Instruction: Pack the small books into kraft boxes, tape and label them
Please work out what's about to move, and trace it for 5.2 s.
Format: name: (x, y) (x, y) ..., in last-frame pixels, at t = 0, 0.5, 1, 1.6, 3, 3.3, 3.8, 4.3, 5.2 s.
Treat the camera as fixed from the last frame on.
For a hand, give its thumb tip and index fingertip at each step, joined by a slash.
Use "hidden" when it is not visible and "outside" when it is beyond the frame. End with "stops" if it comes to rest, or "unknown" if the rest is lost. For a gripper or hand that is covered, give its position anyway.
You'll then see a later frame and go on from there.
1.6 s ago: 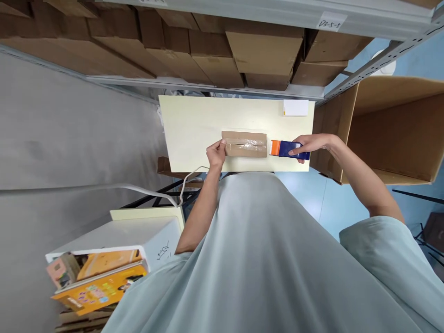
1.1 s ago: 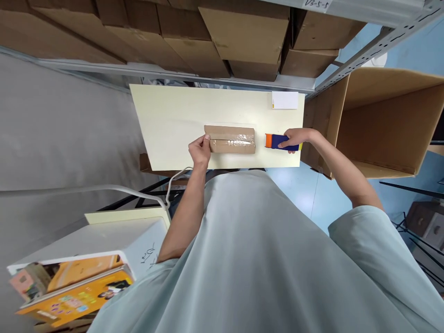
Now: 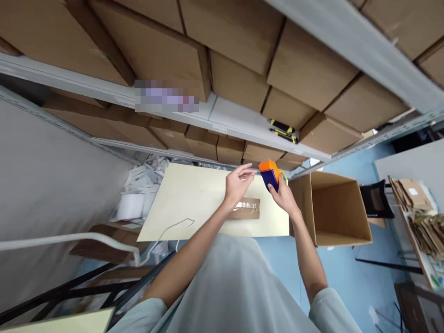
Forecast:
orange and blue tape dispenser: (271, 175) (243, 117) (245, 122) stops
left hand: (254, 173)/(252, 164) (230, 131)/(228, 124) (228, 166)/(227, 160) (227, 213)/(222, 204) (229, 208)/(227, 199) (228, 218)/(227, 211) (229, 222)/(230, 216) (225, 221)/(230, 216) (264, 202)/(263, 195)
right hand: (269, 184)/(271, 179) (245, 126)/(247, 121) (256, 138)/(260, 128) (260, 215)/(262, 206) (259, 208)/(260, 203) (257, 217)/(259, 208) (256, 220)/(256, 216) (257, 219)/(257, 216) (273, 188)/(271, 183)

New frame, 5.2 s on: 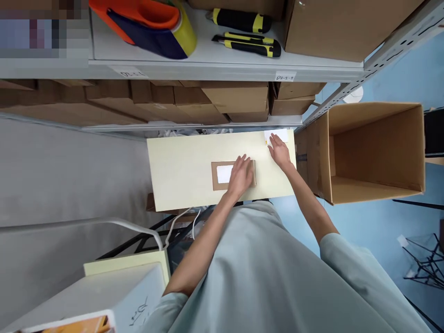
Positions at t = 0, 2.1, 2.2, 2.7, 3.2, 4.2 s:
white shipping label: (276, 136) (308, 147) (314, 149) (264, 168) (209, 204) (157, 199)
left hand: (251, 169)/(251, 159) (278, 146)/(284, 137) (283, 145)/(286, 139) (256, 173)/(256, 178) (188, 193)/(200, 189) (145, 231)/(160, 224)
right hand: (268, 146)/(267, 138) (315, 147)/(308, 150) (316, 151)/(310, 153) (257, 178)/(255, 172) (209, 197)/(230, 197) (162, 192)/(189, 196)

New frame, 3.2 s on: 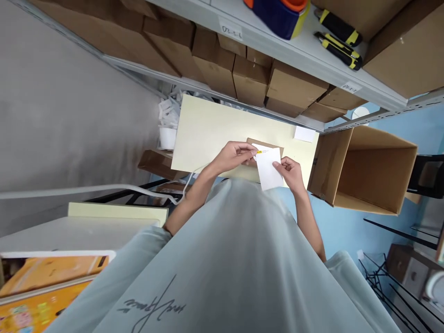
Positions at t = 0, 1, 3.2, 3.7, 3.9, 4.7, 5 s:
white shipping label: (269, 168) (243, 149) (243, 160) (255, 153) (257, 159) (267, 161) (269, 161)
left hand: (261, 153)/(258, 155) (223, 173)/(226, 172) (129, 74)/(106, 54) (249, 149)/(247, 155) (257, 154)/(252, 157) (264, 159)/(257, 161) (266, 160)/(260, 162)
right hand: (273, 162)/(279, 169) (250, 145)/(257, 156) (250, 160)/(252, 166) (251, 169)/(251, 172) (251, 175)/(251, 179) (276, 166)/(275, 169) (275, 165)/(275, 168)

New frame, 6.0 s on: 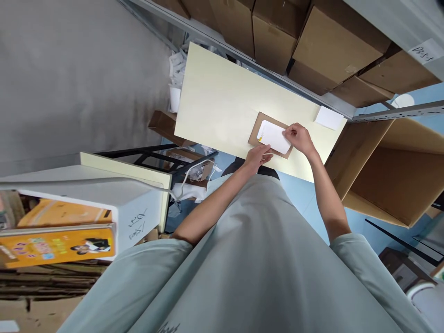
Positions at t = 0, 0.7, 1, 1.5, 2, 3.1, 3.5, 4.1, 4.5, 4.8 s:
white shipping label: (273, 138) (273, 136) (272, 136) (273, 135) (273, 137) (273, 137) (273, 137) (273, 137) (281, 117) hidden
left hand: (272, 144)/(269, 149) (272, 141)/(268, 146) (271, 142)/(268, 146) (265, 140)/(268, 137) (261, 139)/(268, 122) (262, 146)/(270, 131) (256, 153)/(264, 135) (251, 153)/(253, 133) (252, 126)/(253, 121) (247, 126)/(247, 126)
right hand: (283, 133)/(286, 136) (282, 129)/(283, 132) (282, 129)/(283, 132) (286, 134)/(287, 127) (283, 148)/(289, 135) (277, 145)/(284, 134) (279, 147)/(287, 137) (279, 155)/(291, 149) (294, 144)/(298, 139) (285, 143)/(284, 142)

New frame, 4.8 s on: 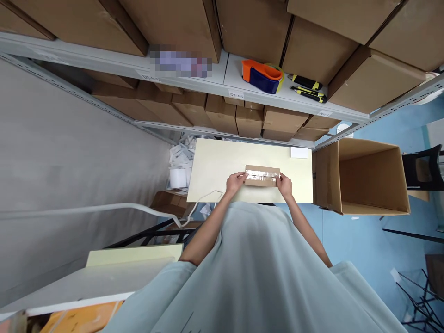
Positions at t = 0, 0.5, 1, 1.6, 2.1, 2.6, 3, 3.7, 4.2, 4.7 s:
small kraft box: (262, 176) (262, 176) (262, 176) (262, 174) (253, 172) (243, 180) stops
orange and blue tape dispenser: (262, 76) (262, 76) (262, 76) (262, 76) (262, 76) (259, 77) (253, 80) (253, 146) (255, 161) (259, 179)
white shipping label: hidden hidden hidden (261, 164) (253, 171) stops
left hand: (246, 174)/(246, 174) (247, 174)/(246, 175) (247, 175)/(246, 175) (245, 174)/(244, 170) (240, 181)/(238, 171) (250, 106)/(254, 95) (246, 129)/(246, 119) (241, 166)/(241, 161) (201, 180)/(196, 161) (192, 197)/(201, 192)
right hand: (276, 175)/(275, 175) (276, 176)/(276, 176) (277, 176)/(277, 176) (276, 177)/(276, 175) (265, 182)/(267, 177) (260, 77)/(262, 71) (255, 93)/(256, 90) (246, 167)/(242, 156) (241, 182)/(243, 173) (255, 193)/(251, 191)

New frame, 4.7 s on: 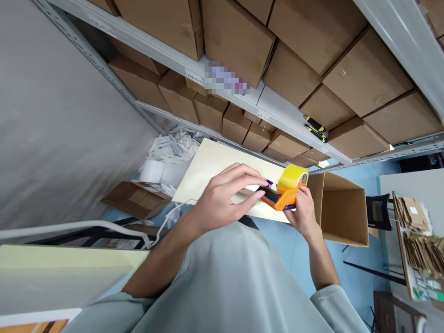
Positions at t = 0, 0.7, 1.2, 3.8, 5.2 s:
small kraft box: (246, 191) (246, 191) (246, 191) (259, 184) (263, 185)
orange and blue tape dispenser: (284, 190) (298, 205) (278, 215) (275, 210) (277, 186)
left hand: (263, 190)/(271, 188) (294, 213)/(297, 213) (271, 213)/(270, 216) (263, 195)/(252, 188) (271, 195)/(266, 186)
right hand: (281, 200)/(280, 198) (301, 214)/(299, 214) (281, 228)/(284, 223) (276, 216)/(278, 214) (279, 192)/(280, 189)

